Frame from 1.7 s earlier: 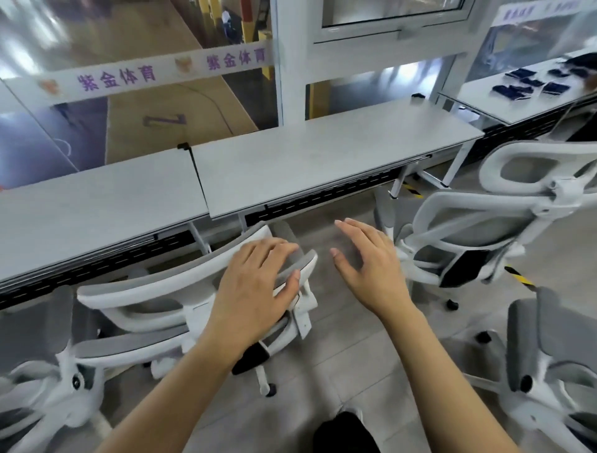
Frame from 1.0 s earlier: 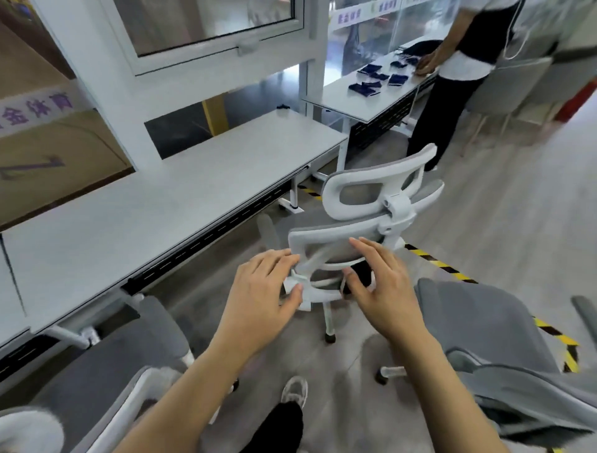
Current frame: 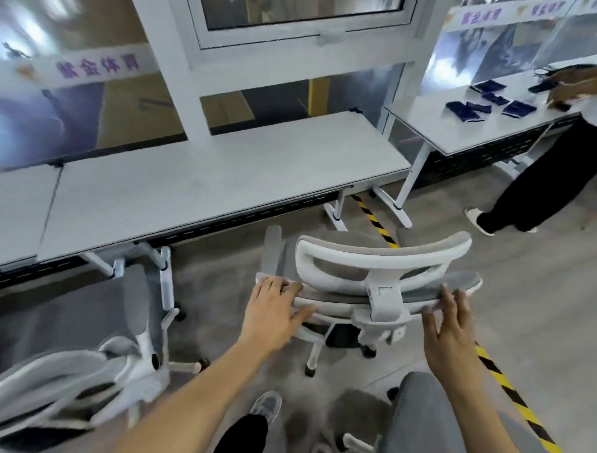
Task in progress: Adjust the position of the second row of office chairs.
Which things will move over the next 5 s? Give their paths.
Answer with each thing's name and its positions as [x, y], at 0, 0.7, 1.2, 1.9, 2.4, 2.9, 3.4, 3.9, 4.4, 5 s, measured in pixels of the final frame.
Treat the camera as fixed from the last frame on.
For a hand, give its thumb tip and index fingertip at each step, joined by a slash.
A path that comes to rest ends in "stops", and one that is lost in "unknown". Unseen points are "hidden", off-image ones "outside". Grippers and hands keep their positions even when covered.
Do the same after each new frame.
white and grey office chair: [359, 290] [349, 274] [330, 273] [323, 271] [320, 270] [309, 271] stops
white and grey office chair: [443, 420] [443, 420] [443, 420] [443, 420] [443, 420] [443, 420] [443, 420] outside outside outside
left hand: [315, 303]/[301, 288] [327, 294]/[307, 283] [298, 295]/[281, 284] [296, 293]/[276, 283] [296, 312]/[289, 297] outside outside outside outside unknown
right hand: [429, 309]/[441, 288] [422, 268]/[426, 249] [394, 265]/[401, 244] [389, 262]/[395, 243] [411, 289]/[416, 264] outside/[524, 417] outside unknown

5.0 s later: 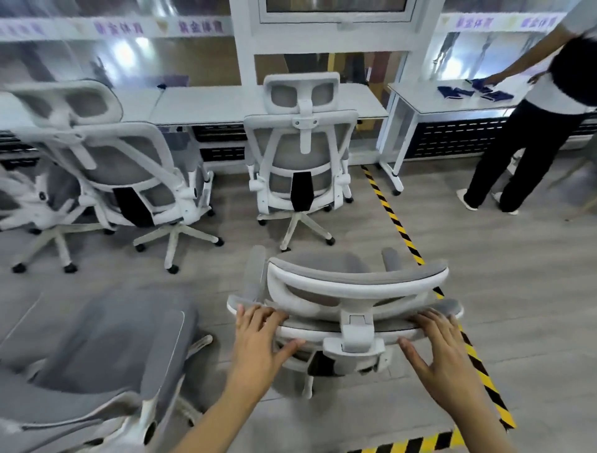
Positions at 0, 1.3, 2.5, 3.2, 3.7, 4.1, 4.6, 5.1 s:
white and grey office chair: [345, 322] [336, 288] [331, 292] stops
white and grey office chair: [98, 378] [98, 378] [98, 378] [68, 382] [88, 384] [105, 352] [95, 326] [80, 320]
left hand: [302, 337]/[288, 319] [321, 298]/[305, 283] outside outside outside outside outside outside
right hand: [403, 339]/[410, 319] [412, 287]/[413, 273] outside outside outside outside outside outside

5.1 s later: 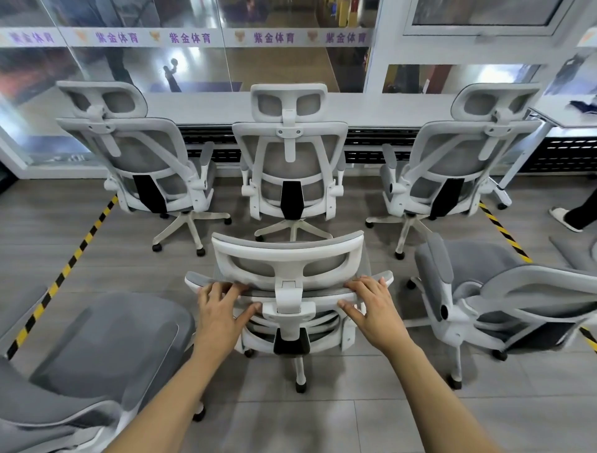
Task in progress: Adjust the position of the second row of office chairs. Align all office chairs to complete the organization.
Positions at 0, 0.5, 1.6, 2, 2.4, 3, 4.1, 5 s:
white and grey office chair: [79, 383] [79, 383] outside outside outside outside outside outside
left hand: [257, 302]/[245, 291] [250, 302]/[240, 288] outside outside outside outside outside outside
right hand: [342, 300]/[346, 286] [335, 302]/[340, 287] outside outside outside outside outside outside

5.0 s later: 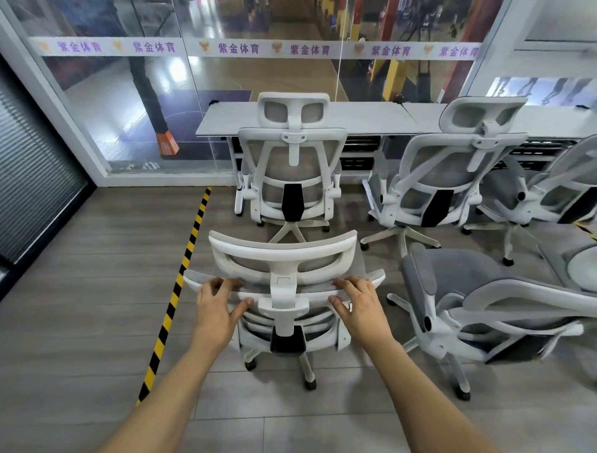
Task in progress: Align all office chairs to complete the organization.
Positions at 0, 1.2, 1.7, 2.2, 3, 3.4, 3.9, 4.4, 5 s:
white and grey office chair: [504, 308] [504, 308] [504, 308] [504, 308] [543, 296] [532, 286] [536, 286] [542, 287] [556, 287]
white and grey office chair: [285, 294] [286, 291] [286, 290] [306, 289] [318, 282] [317, 285] [316, 285] [321, 282] [260, 300]
left hand: [250, 298]/[241, 287] [256, 293]/[246, 282] [254, 290]/[246, 279] [375, 290]/[374, 276] [388, 273]/[379, 268] [386, 273]/[378, 268] [386, 277]/[379, 269] [394, 278]/[390, 267] [548, 294]/[538, 288]
right hand: [333, 297]/[335, 284] [336, 292]/[339, 282] [337, 290]/[340, 277] [442, 294]/[442, 280] [512, 294]/[519, 287] [507, 273]/[511, 268] [507, 280]/[511, 267] [508, 272]/[509, 265] outside

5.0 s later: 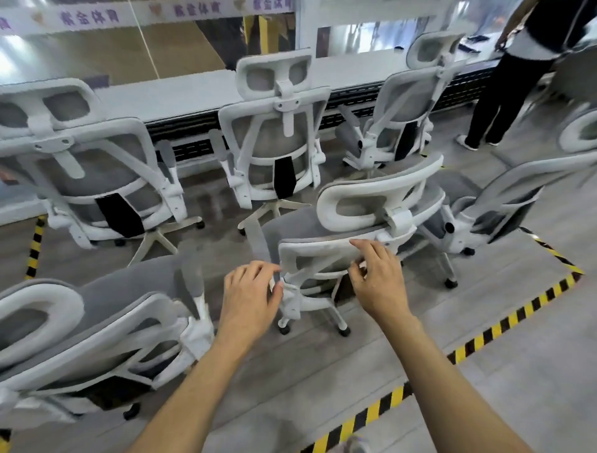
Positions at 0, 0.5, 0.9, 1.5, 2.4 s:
white and grey office chair: [499, 196] [499, 196] [499, 196] [508, 189] [492, 181]
left hand: [278, 282]/[279, 273] [456, 246]/[448, 240] [510, 213]/[499, 209] [459, 199]/[446, 188] [448, 200]/[441, 192]
right hand: [355, 263]/[353, 242] [503, 233]/[500, 214] [549, 201]/[546, 186] [539, 175]/[541, 163] [528, 164]/[534, 155]

